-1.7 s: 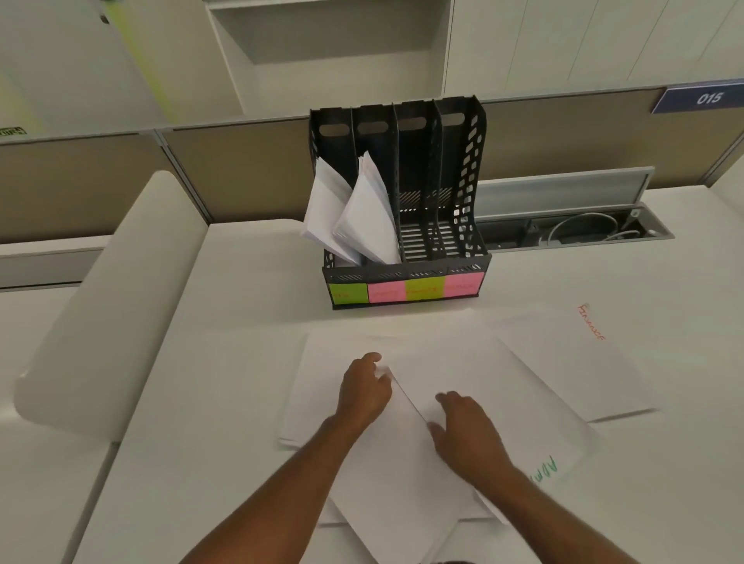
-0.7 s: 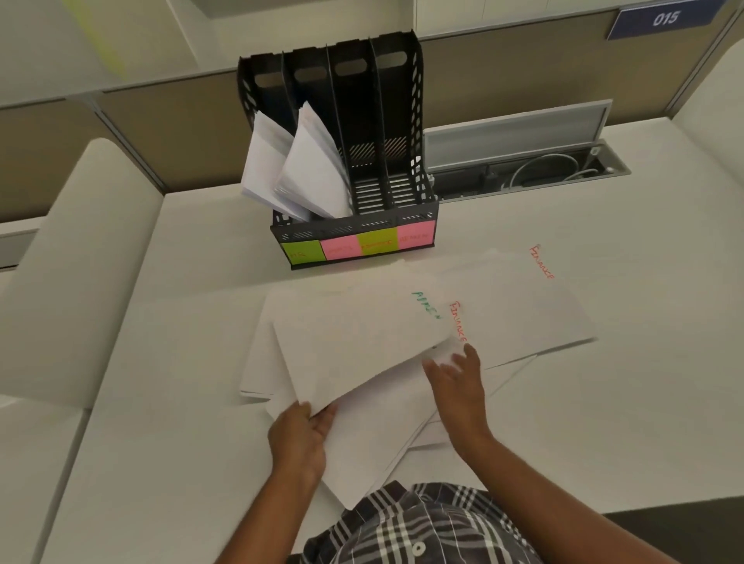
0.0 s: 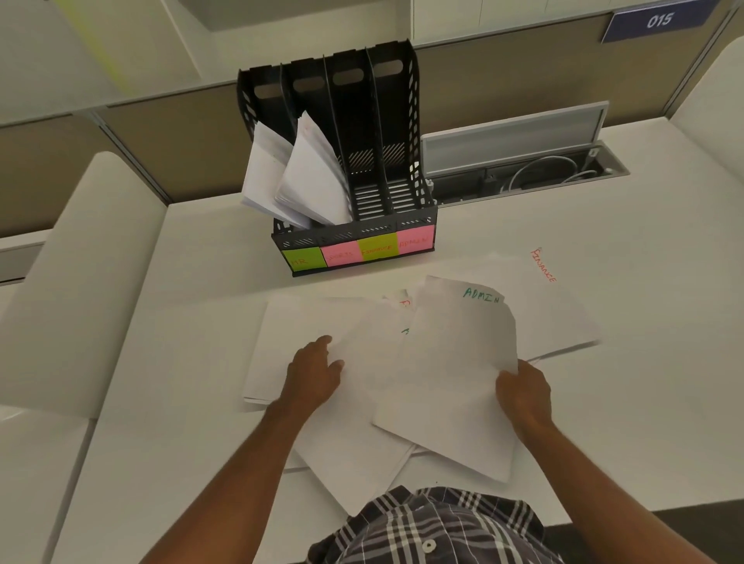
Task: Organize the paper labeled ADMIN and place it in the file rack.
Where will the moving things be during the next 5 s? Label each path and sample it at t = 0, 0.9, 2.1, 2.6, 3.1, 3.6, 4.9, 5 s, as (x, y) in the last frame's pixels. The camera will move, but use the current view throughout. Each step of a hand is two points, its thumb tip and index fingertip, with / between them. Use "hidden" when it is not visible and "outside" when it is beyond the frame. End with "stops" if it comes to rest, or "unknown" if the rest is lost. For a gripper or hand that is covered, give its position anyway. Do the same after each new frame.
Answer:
stack of papers labeled ADMIN: (418, 384) (407, 370) (404, 383) (384, 384) (312, 383) (314, 384) (335, 384) (337, 385)
stack of papers labeled FINANCE: (541, 314) (541, 314) (541, 314) (541, 314) (541, 314) (406, 336) (461, 329) (461, 330)
left hand: (342, 361)/(331, 343) (332, 366)/(316, 344) (337, 365)/(336, 351) (331, 359)/(330, 347) (264, 375)/(266, 367) (270, 372)/(270, 360) (284, 369)/(289, 360) (287, 368)/(291, 359)
right hand: (510, 380)/(499, 370) (488, 364)/(478, 355) (449, 370)/(451, 354) (421, 359)/(429, 351) (476, 381)/(491, 367) (383, 397)/(366, 382) (556, 330)/(587, 328) (559, 332)/(583, 330)

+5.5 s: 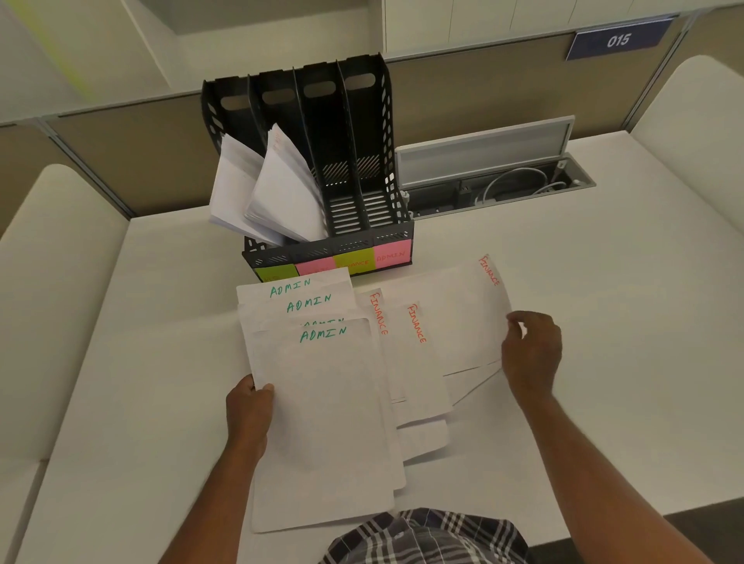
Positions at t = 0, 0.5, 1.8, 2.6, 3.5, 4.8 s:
stack of papers labeled ADMIN: (322, 402) (324, 402) (345, 399) (324, 389) (357, 400) (359, 403)
single sheet labeled ADMIN: hidden (472, 353) (498, 302) (397, 428) (433, 353) (369, 430)
left hand: (268, 389)/(273, 381) (270, 387)/(275, 380) (287, 385)/(289, 376) (295, 390)/(270, 356) (309, 397)/(257, 360) (303, 389)/(299, 364)
right hand: (520, 328)/(514, 317) (521, 295)/(523, 282) (520, 261)/(516, 239) (404, 376)/(431, 350) (443, 306)/(428, 297) (380, 305)/(377, 302)

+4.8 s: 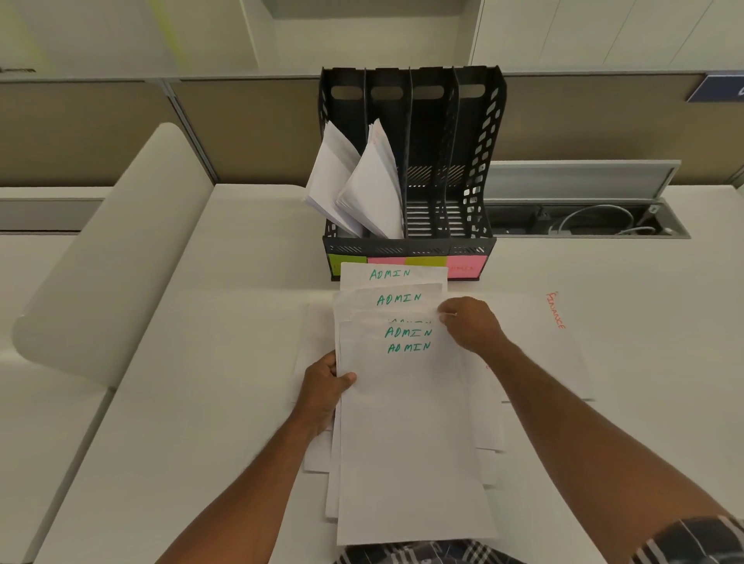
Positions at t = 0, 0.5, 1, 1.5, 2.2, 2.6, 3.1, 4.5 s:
stack of papers labeled ADMIN: (407, 407) (416, 398) (407, 403) (410, 391) (420, 271) (408, 323) (411, 340) (479, 133)
single sheet labeled ADMIN: (413, 436) (422, 420) (411, 434) (421, 425) hidden hidden hidden hidden
left hand: (354, 380)/(356, 355) (353, 375)/(358, 352) (356, 375)/(358, 350) (356, 366)/(356, 341) (386, 308)/(366, 278) (381, 343)/(369, 323) (386, 350)/(372, 329) (479, 136)/(486, 140)
right hand: (446, 315)/(442, 312) (435, 292)/(433, 294) (441, 312)/(440, 313) (437, 348)/(438, 337) (457, 297)/(463, 286) (441, 323)/(448, 309) (446, 338)/(454, 307) (492, 177)/(491, 179)

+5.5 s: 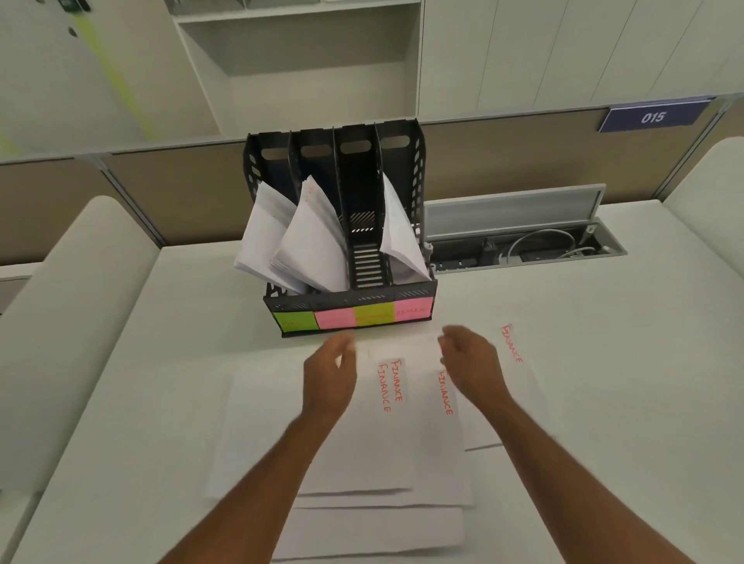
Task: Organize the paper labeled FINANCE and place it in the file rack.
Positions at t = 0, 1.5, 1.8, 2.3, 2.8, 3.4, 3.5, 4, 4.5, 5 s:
stack of papers labeled FINANCE: (366, 436) (352, 440) (345, 429) (334, 431) (325, 435) (295, 464) (283, 469) (301, 474) (325, 476) (333, 431)
left hand: (349, 357)/(351, 345) (323, 465)/(329, 433) (354, 475)/(354, 435) (333, 467)/(340, 423) (305, 466)/(302, 422) (288, 562)/(316, 485) outside/(303, 504) (218, 488)/(192, 462) (245, 484)/(223, 466) (281, 443)/(271, 428)
right hand: (445, 347)/(441, 342) (431, 434)/(436, 429) (437, 392)/(430, 396) (479, 393)/(503, 388) (480, 408)/(480, 405) (409, 499)/(400, 502) (400, 506)/(395, 512) (400, 451)/(414, 437) (391, 449)/(403, 439) (434, 396)/(431, 394)

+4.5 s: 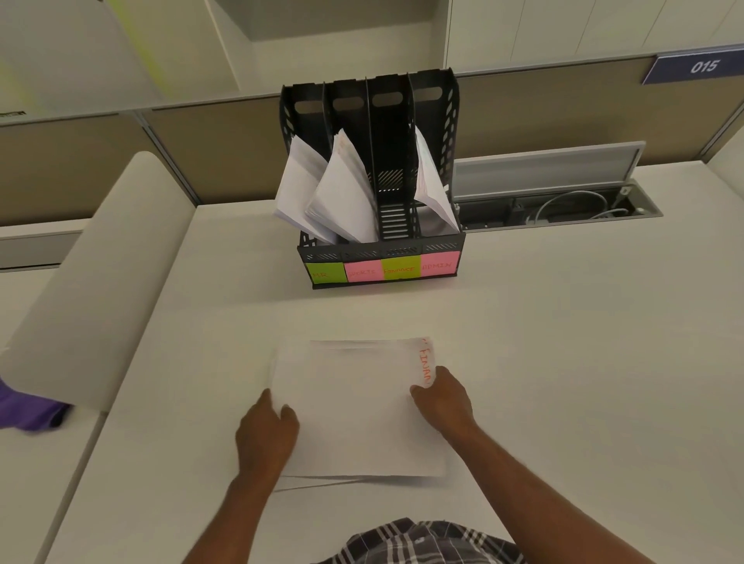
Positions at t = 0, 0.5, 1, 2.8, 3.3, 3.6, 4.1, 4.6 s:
stack of papers labeled FINANCE: (355, 409) (365, 364) (389, 334) (383, 186) (377, 124) (379, 133) (392, 161) (391, 182)
left hand: (284, 410)/(263, 396) (318, 371)/(308, 359) (336, 356)/(338, 356) (361, 156)/(348, 157) unknown
right hand: (416, 388)/(427, 380) (461, 335)/(458, 332) (453, 332)/(450, 317) (415, 270)/(403, 231) (396, 200)/(404, 179) (400, 193)/(405, 178) (402, 216)/(397, 208) (414, 225)/(407, 227)

